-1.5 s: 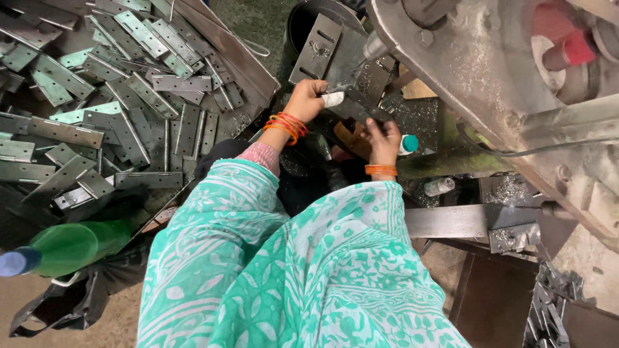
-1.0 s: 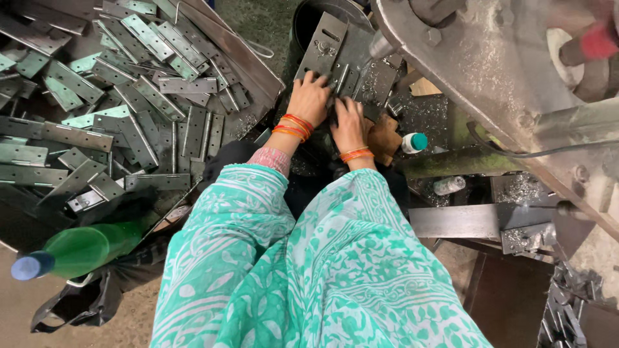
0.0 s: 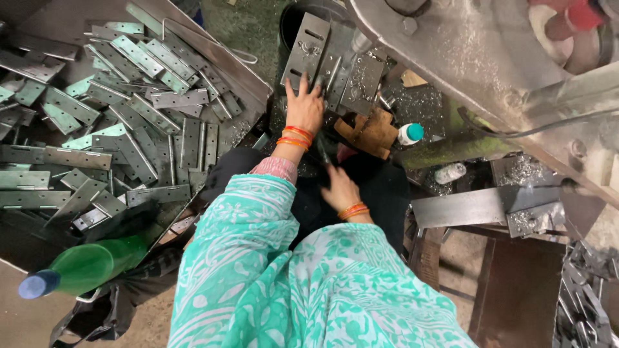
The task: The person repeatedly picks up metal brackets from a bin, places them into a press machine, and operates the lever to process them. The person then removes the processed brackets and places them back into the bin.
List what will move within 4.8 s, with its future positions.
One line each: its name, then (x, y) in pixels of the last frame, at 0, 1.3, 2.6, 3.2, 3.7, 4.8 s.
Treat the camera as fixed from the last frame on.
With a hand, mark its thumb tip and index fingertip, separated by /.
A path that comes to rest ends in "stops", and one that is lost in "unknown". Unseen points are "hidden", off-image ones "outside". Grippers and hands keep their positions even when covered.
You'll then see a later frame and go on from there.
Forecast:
bent metal press lever with black grip: (324, 155) (324, 156) (331, 162) (328, 163) (313, 146) (306, 149)
steel hinge bracket with holes: (334, 74) (331, 62) (347, 55) (352, 48) (339, 37) (339, 37)
left hand: (322, 101)/(318, 97) (321, 92)/(318, 86) (335, 78)/(333, 72) (340, 74)/(334, 64) (278, 92)/(275, 71) (189, 160)/(179, 147)
right hand: (321, 185)/(327, 162) (319, 191)/(327, 168) (327, 195)/(333, 173) (321, 195)/(326, 175) (316, 176)/(320, 157) (312, 176)/(315, 159)

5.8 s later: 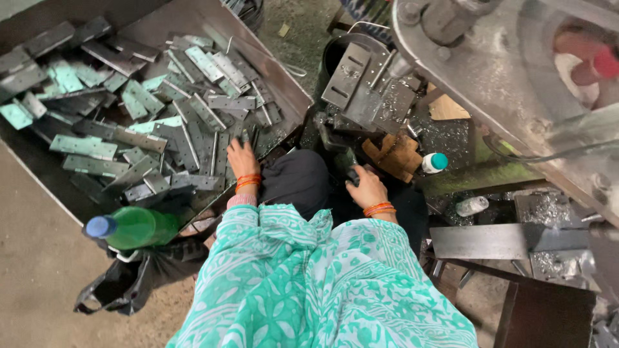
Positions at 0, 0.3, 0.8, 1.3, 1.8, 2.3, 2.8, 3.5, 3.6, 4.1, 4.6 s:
bent metal press lever with black grip: (349, 158) (359, 153) (366, 157) (357, 164) (356, 172) (349, 174) (355, 172) (352, 167) (352, 168) stops
steel hinge bracket with holes: (248, 135) (257, 133) (269, 112) (374, 111) (359, 130) stops
left hand: (248, 153)/(246, 145) (255, 148)/(253, 134) (272, 119)/(254, 100) (358, 148)/(363, 130) (334, 152)/(331, 146) (311, 244)/(308, 238) (309, 277)/(305, 268) (320, 273)/(310, 266) (314, 269)/(309, 264) (337, 228)/(338, 219) (326, 160)/(324, 157)
right hand: (347, 183)/(353, 167) (354, 183)/(361, 168) (357, 185)/(363, 169) (352, 192)/(359, 175) (352, 196)/(357, 182) (348, 197)/(350, 184) (355, 197)/(357, 183) (351, 194)/(353, 179) (352, 194)/(353, 179) stops

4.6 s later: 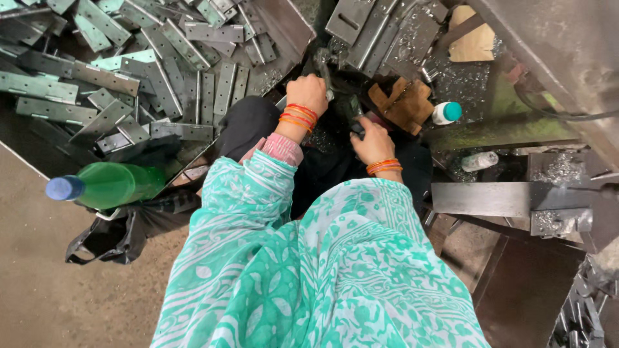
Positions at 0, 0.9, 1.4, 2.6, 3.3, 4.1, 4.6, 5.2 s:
bent metal press lever with black grip: (355, 106) (348, 116) (353, 108) (363, 100) (360, 112) (367, 99) stops
steel hinge bracket with holes: (391, 8) outside outside hidden hidden hidden hidden hidden
steel hinge bracket with holes: (373, 42) (384, 11) outside outside outside (392, 32) (412, 46) (382, 30)
left hand: (322, 93)/(318, 88) (368, 54)/(364, 43) (372, 35)/(369, 27) (384, 26)/(383, 9) (394, 16)/(385, 11) (380, 51)/(373, 51) (399, 35)/(398, 32) (362, 70)/(367, 49)
right hand: (352, 134)/(357, 119) (336, 148)/(342, 128) (344, 138)/(350, 121) (355, 136)/(364, 115) (348, 145)/(355, 125) (358, 129)/(369, 113) (417, 69)/(428, 65) (372, 94)/(383, 65)

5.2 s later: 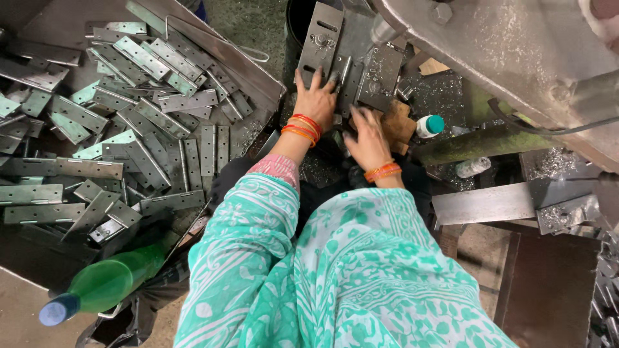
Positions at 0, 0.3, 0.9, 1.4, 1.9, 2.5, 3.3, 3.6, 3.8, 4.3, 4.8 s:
bent metal press lever with black grip: (340, 143) (337, 160) (334, 162) (333, 152) (329, 150) (327, 164) (313, 154) (321, 151) (324, 149) (332, 145) (334, 146)
steel hinge bracket with holes: (344, 76) (349, 71) (349, 57) (352, 47) (351, 42) (357, 34) (346, 30) (346, 30) (346, 30) (346, 30) (353, 27)
steel hinge bracket with holes: (215, 150) (215, 150) (215, 150) (215, 150) (215, 150) (215, 150) (198, 142) (203, 137) (192, 128) (317, 69) (339, 79)
left hand: (333, 115)/(333, 93) (334, 97)/(337, 89) (339, 82)/(334, 77) (344, 73)/(339, 73) (338, 86)/(334, 78) (341, 70)/(335, 59) (201, 150)/(197, 146) (200, 146)/(183, 132) (197, 141)/(181, 124) (310, 76)/(302, 42) (328, 109)/(324, 95)
right hand: (347, 138)/(352, 109) (332, 192)/(339, 169) (331, 191)/(334, 170) (337, 183)/(342, 163) (330, 182)/(335, 162) (322, 196)/(324, 179) (318, 180)/(320, 164) (324, 179)/(326, 162) (325, 179)/(327, 160) (330, 178)/(333, 158) (334, 181)/(338, 158)

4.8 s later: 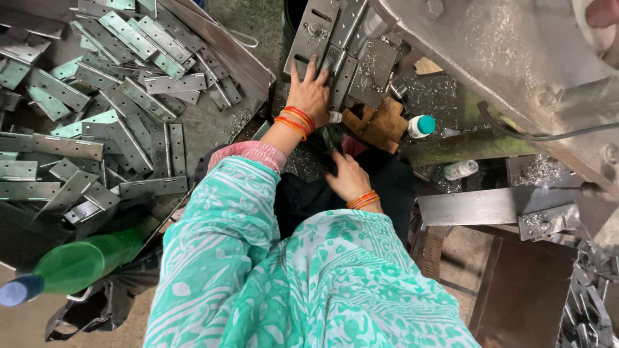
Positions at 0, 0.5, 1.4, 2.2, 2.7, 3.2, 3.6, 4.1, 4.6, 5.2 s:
bent metal press lever with black grip: (329, 140) (326, 141) (317, 156) (321, 152) (319, 159) (322, 152) (321, 150) (322, 154) (323, 151) (325, 141)
steel hinge bracket with holes: (338, 73) (339, 71) (337, 60) (338, 50) (342, 53) (346, 42) (345, 41) (348, 29) (351, 25) (334, 76)
left hand: (325, 103)/(322, 89) (326, 94)/(326, 84) (332, 86)/(328, 81) (334, 76)/(328, 71) (333, 81)/(329, 76) (337, 69)/(333, 71) (337, 75)/(330, 66) (339, 60)/(332, 57) (341, 57)/(336, 52) (322, 104)/(320, 93)
right hand: (327, 175)/(332, 152) (326, 175)/(333, 153) (312, 187)/(313, 171) (318, 185)/(320, 162) (312, 188)/(315, 172) (321, 182)/(328, 164) (319, 181)/(324, 161) (316, 187)/(320, 169) (318, 180)/(323, 162) (324, 170)/(329, 155)

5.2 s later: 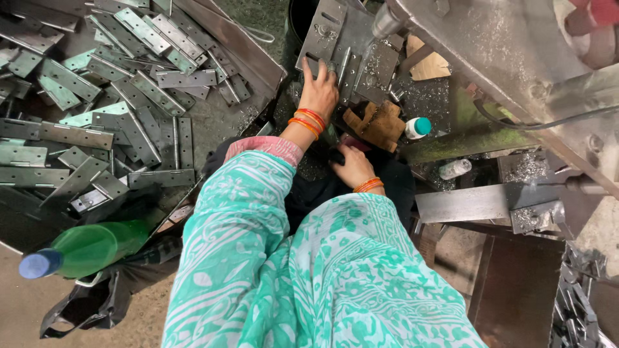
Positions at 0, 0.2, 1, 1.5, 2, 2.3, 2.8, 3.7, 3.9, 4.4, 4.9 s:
bent metal press lever with black grip: (334, 134) (332, 135) (337, 139) (337, 139) (326, 149) (330, 133) (327, 150) (328, 139) (324, 155) (315, 136) (313, 132)
steel hinge bracket with holes: (344, 71) (344, 71) (359, 81) (342, 67) (346, 57) (345, 49) (346, 46) (350, 35) (355, 24) (338, 33) (338, 33)
left hand: (331, 97)/(329, 88) (337, 90)/(332, 85) (326, 74)/(327, 52) (337, 104)/(328, 84) (335, 92)/(332, 77) (335, 80)/(331, 75) (336, 75)/(332, 73) (343, 72)/(335, 66) (345, 64)/(337, 61) (289, 79)/(283, 53) (161, 160)/(147, 155)
right hand: (332, 163)/(337, 149) (330, 163)/(337, 148) (374, 105)/(381, 94) (346, 132)/(350, 118) (319, 182)/(322, 159) (333, 162)/(340, 145) (322, 182)/(324, 160) (330, 169)/(336, 152) (317, 179)/(320, 162) (318, 166)/(320, 151) (315, 159)/(316, 146)

